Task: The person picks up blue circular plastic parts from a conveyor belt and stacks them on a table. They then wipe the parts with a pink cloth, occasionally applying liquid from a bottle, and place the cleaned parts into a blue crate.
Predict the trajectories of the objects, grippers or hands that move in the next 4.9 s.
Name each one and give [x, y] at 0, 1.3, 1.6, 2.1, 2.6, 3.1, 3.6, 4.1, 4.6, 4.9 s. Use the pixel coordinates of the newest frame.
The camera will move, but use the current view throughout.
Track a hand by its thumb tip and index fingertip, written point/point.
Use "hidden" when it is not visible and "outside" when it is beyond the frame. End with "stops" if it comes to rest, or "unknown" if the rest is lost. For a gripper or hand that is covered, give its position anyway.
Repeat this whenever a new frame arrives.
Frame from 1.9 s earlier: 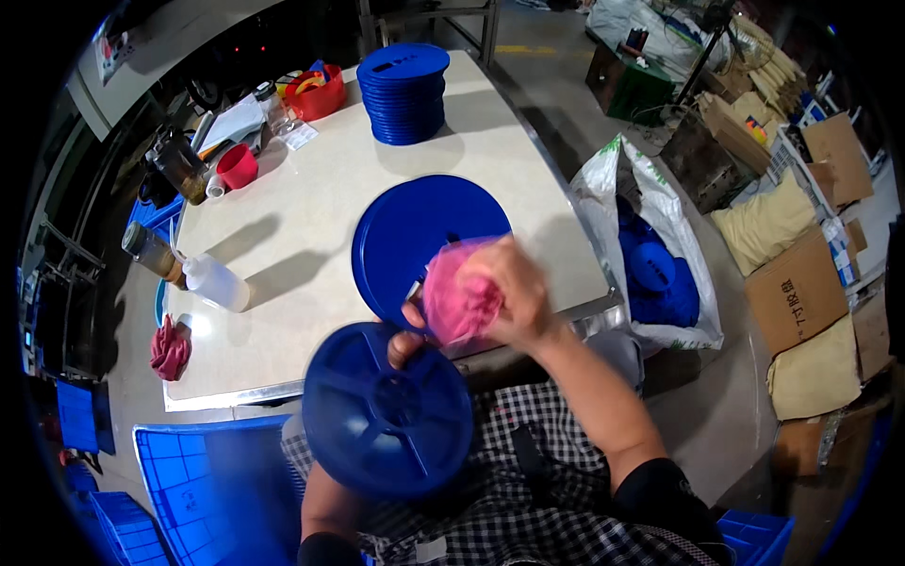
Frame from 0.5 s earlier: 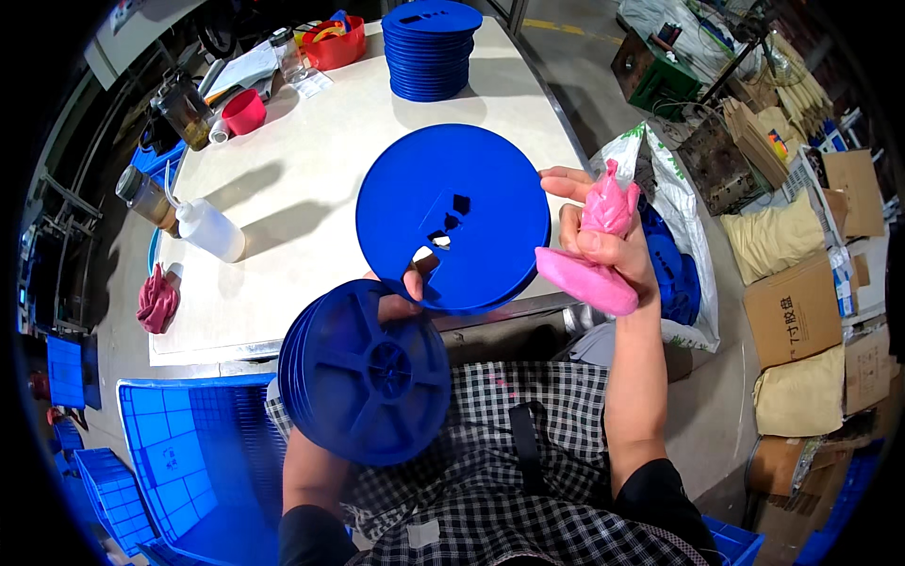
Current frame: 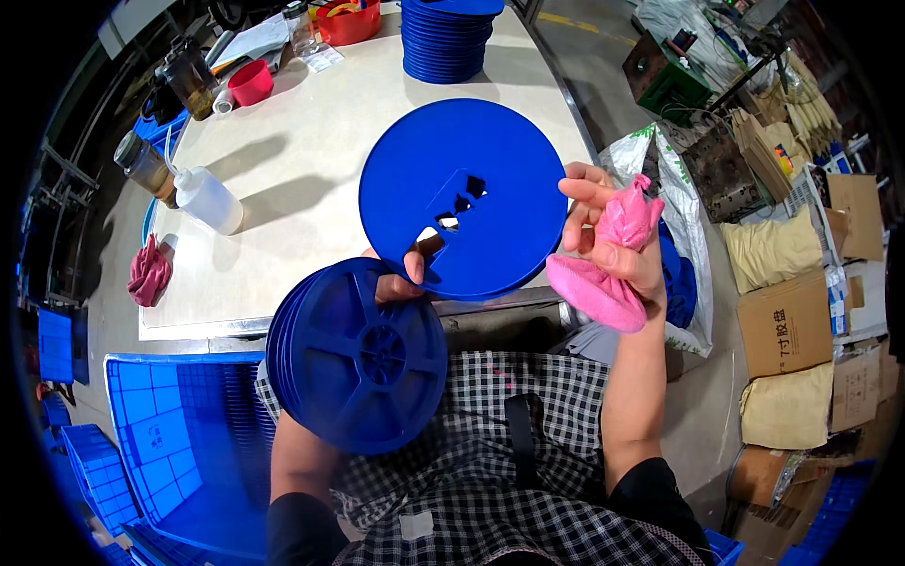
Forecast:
pink cloth pad: [605, 266] [555, 162] [540, 262] [568, 306] [676, 264] [632, 227] [625, 222] [609, 214] stops
bunch of blue plastic discs: [359, 355] [406, 377] [350, 358] [352, 354] [389, 225] [179, 433] [188, 373] [197, 364] stops
blue plastic disc: [464, 201] [497, 225] [439, 185] [447, 176] [386, 238] hidden hidden hidden hidden hidden
left hand: [396, 279]/[393, 224] [472, 287]/[466, 222] [419, 260]/[410, 192] [418, 250]/[404, 192] [369, 237]/[370, 230] [151, 418]/[160, 420] [169, 367]/[176, 366] [175, 358]/[180, 353] stops
right hand: [592, 254]/[564, 189] [547, 164]/[568, 144] [515, 274]/[534, 247] [571, 292]/[528, 237] [691, 249]/[682, 249] [639, 206]/[634, 198] [630, 196]/[626, 200] [611, 191]/[608, 185] stops

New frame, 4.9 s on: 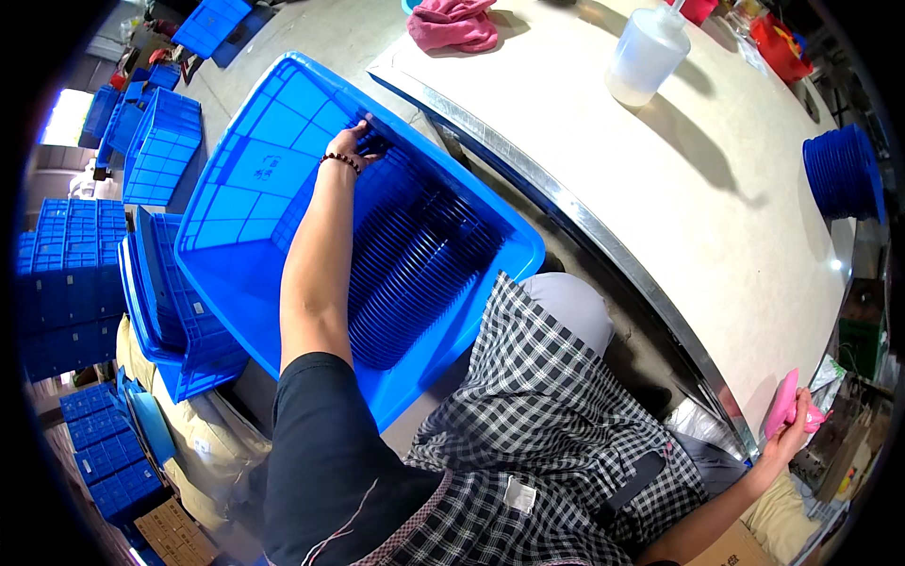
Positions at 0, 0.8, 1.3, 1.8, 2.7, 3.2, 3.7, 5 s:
pink cloth pad: [788, 406] [782, 398] [780, 399] [783, 400] [797, 373] [800, 374] [800, 367] [807, 374]
bunch of blue plastic discs: [860, 171] [860, 171] [860, 171] [860, 171] [860, 171] [860, 171] [846, 144] [761, 324]
left hand: [362, 118]/[371, 121] [361, 125]/[372, 125] [365, 128]/[377, 126] [336, 145]/[338, 163] [866, 158]/[852, 141] [840, 127]/[814, 97] [822, 100]/[810, 91] [738, 313]/[737, 307]
right hand: [804, 398]/[804, 388] [801, 389]/[800, 381] [800, 389]/[800, 381] [800, 391]/[800, 383] [813, 369]/[811, 364] [811, 369]/[810, 366] [813, 361]/[811, 358] [829, 375]/[818, 356]

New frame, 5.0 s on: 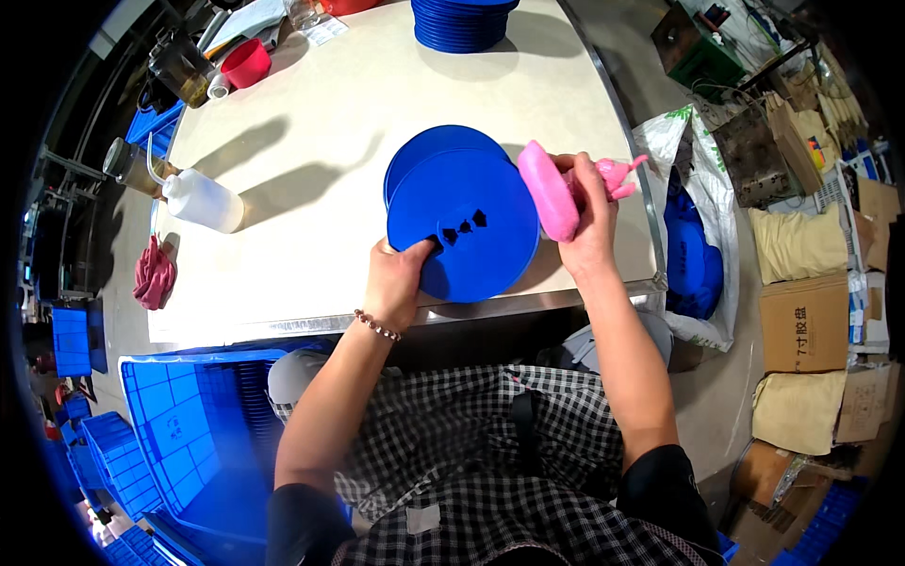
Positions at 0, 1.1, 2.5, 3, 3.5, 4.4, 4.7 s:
pink cloth pad: [561, 188] [586, 185] [611, 183] [594, 228] [578, 190] [618, 278] [668, 264]
bunch of blue plastic discs: [461, 219] [499, 238] [476, 190] [440, 164] [477, 206] [492, 192] [465, 194]
blue plastic disc: [464, 226] [506, 240] [485, 180] [444, 151] [492, 196] [500, 180] [597, 166]
left hand: [432, 239]/[436, 231] [455, 275]/[468, 269] [447, 251]/[453, 252] [422, 236]/[431, 230] [463, 269]/[467, 268] [450, 241]/[455, 237] [436, 228]/[444, 222]
right hand: [587, 157]/[558, 160] [604, 154]/[590, 153] [607, 173]/[624, 154] [602, 205]/[614, 202] [576, 173]/[599, 160] [613, 249]/[602, 197] [672, 236]/[660, 201]

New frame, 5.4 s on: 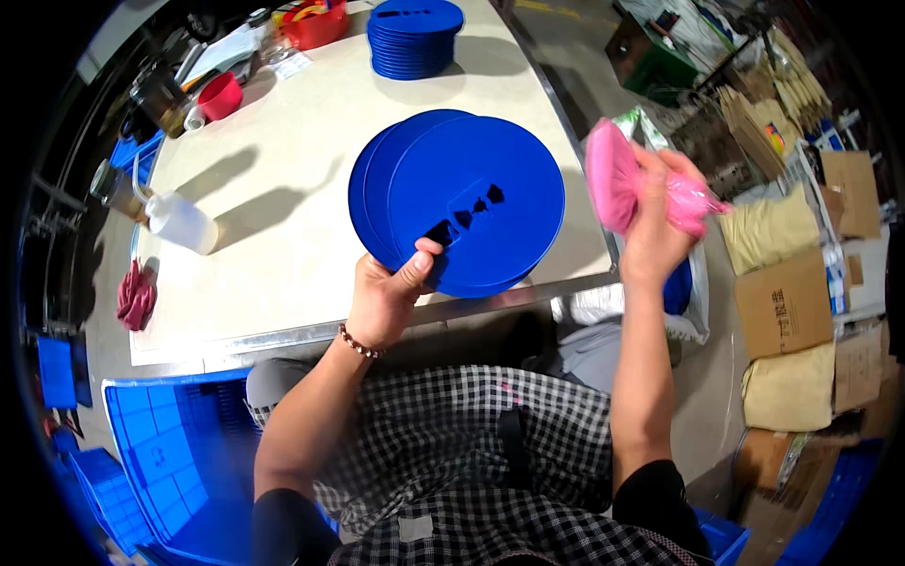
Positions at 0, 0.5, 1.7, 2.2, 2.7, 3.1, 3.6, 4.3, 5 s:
pink cloth pad: [633, 181] [510, 199] [583, 268] [483, 302] [377, 394] [415, 313] [515, 152] [602, 154] [562, 261]
bunch of blue plastic discs: [461, 204] [435, 212] [443, 199] [433, 194] [433, 192] [435, 191] [461, 229] [470, 213] [432, 187]
blue plastic disc: [477, 204] [460, 221] [455, 201] [390, 305] [386, 294] [341, 321] [368, 378] [335, 344] [324, 319]
blue plastic disc: hidden hidden hidden [448, 195] [447, 194] [447, 194] [471, 236] [474, 219] [431, 188]
left hand: [425, 254]/[434, 248] [418, 268]/[425, 263] [408, 250]/[413, 246] [420, 229]/[428, 220] [416, 236]/[428, 239] [379, 243]/[406, 241] [454, 310]/[457, 292] [414, 288]/[425, 257] [366, 259]/[385, 233]
right hand: [648, 161]/[661, 150] [520, 190]/[527, 176] [574, 244]/[550, 188] [480, 285]/[470, 268] [389, 390]/[385, 374] [422, 319]/[422, 300] [519, 138]/[524, 126] [614, 132]/[623, 128] [545, 233]/[535, 166]

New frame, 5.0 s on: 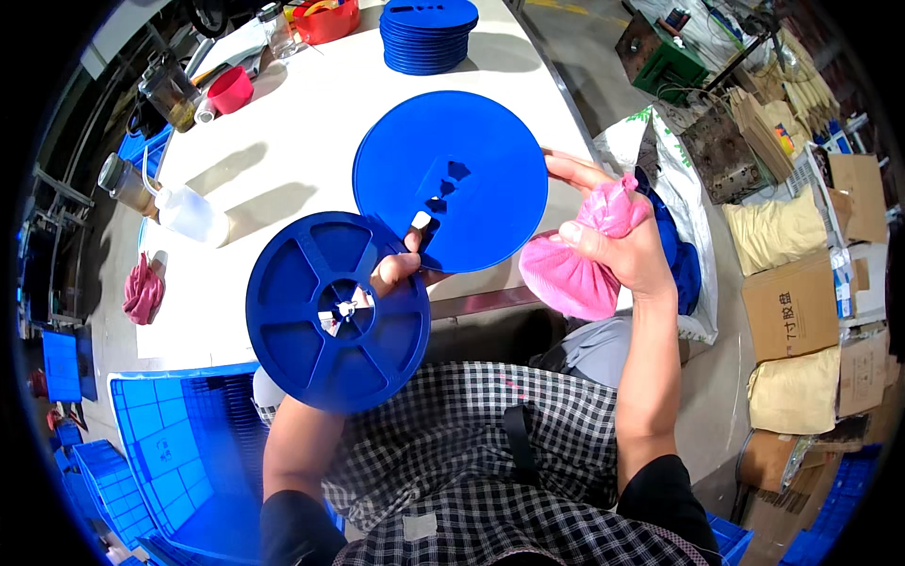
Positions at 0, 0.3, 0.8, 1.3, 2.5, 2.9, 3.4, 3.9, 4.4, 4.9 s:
pink cloth pad: [580, 258] [569, 265] [680, 216] [598, 156] [571, 257] [649, 226] [648, 196] [562, 280] [659, 253] [601, 206]
bunch of blue plastic discs: [450, 181] [447, 178] [424, 159] [493, 205] [448, 169] [424, 167] [442, 169] [475, 185] [355, 229] [192, 429]
blue plastic disc: [338, 311] [345, 308] [342, 312] [381, 342] [345, 344] [332, 334] [328, 333] [361, 310] [355, 229] [192, 429]
blue plastic disc: [450, 181] [446, 177] [676, 104] hidden hidden hidden hidden hidden hidden hidden
blue plastic disc: hidden hidden [428, 157] [501, 206] [451, 166] [633, 108] hidden hidden hidden hidden
left hand: [382, 251]/[401, 226] [377, 251]/[402, 228] [341, 237]/[381, 217] [436, 278]/[444, 243] [385, 259]/[400, 228] [376, 256]/[390, 222] [368, 255]/[383, 223] [424, 272]/[440, 235] [323, 266]/[322, 241] [187, 423]/[189, 426]
right hand: [564, 229]/[555, 162] [554, 232]/[549, 167] [698, 195]/[675, 177] [612, 137]/[629, 124] [557, 215]/[549, 207] [664, 190]/[648, 183] [672, 172]/[668, 161] [554, 243]/[543, 221] [672, 239]/[653, 218] [611, 183]/[591, 174]

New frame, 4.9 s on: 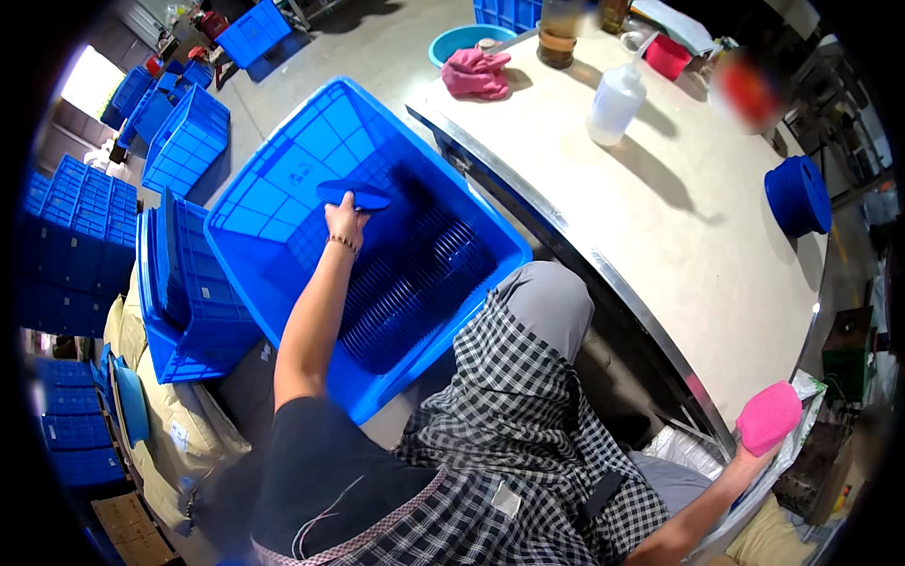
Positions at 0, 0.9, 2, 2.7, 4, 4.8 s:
pink cloth pad: [769, 417] [756, 402] [748, 402] [743, 400] [758, 375] [769, 363]
bunch of blue plastic discs: [352, 197] [386, 191] [386, 172] [394, 182] hidden hidden
bunch of blue plastic discs: [809, 194] [809, 194] [809, 194] [809, 194] [805, 189] [784, 140]
left hand: [355, 188]/[351, 190] [387, 180]/[387, 188] [378, 169]/[377, 165] [385, 180]/[387, 184] [792, 158]/[773, 147] [752, 101]/[745, 100]
right hand: [788, 413]/[783, 395] [781, 402]/[769, 382] [772, 399]/[767, 384] [770, 385]/[767, 375] [751, 373]/[780, 350] [783, 366]/[781, 354]

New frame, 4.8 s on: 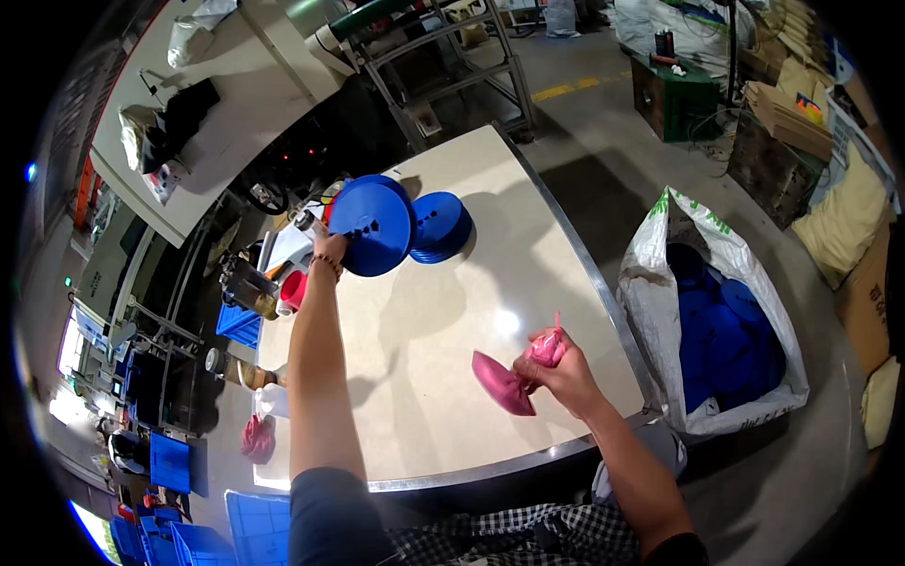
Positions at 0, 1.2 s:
pink cloth pad: [512, 376] [481, 370]
bunch of blue plastic discs: [371, 226] [352, 439]
left hand: [342, 238]/[343, 241] [307, 421]/[294, 410]
right hand: [518, 365]/[528, 341] [488, 349]/[491, 343]

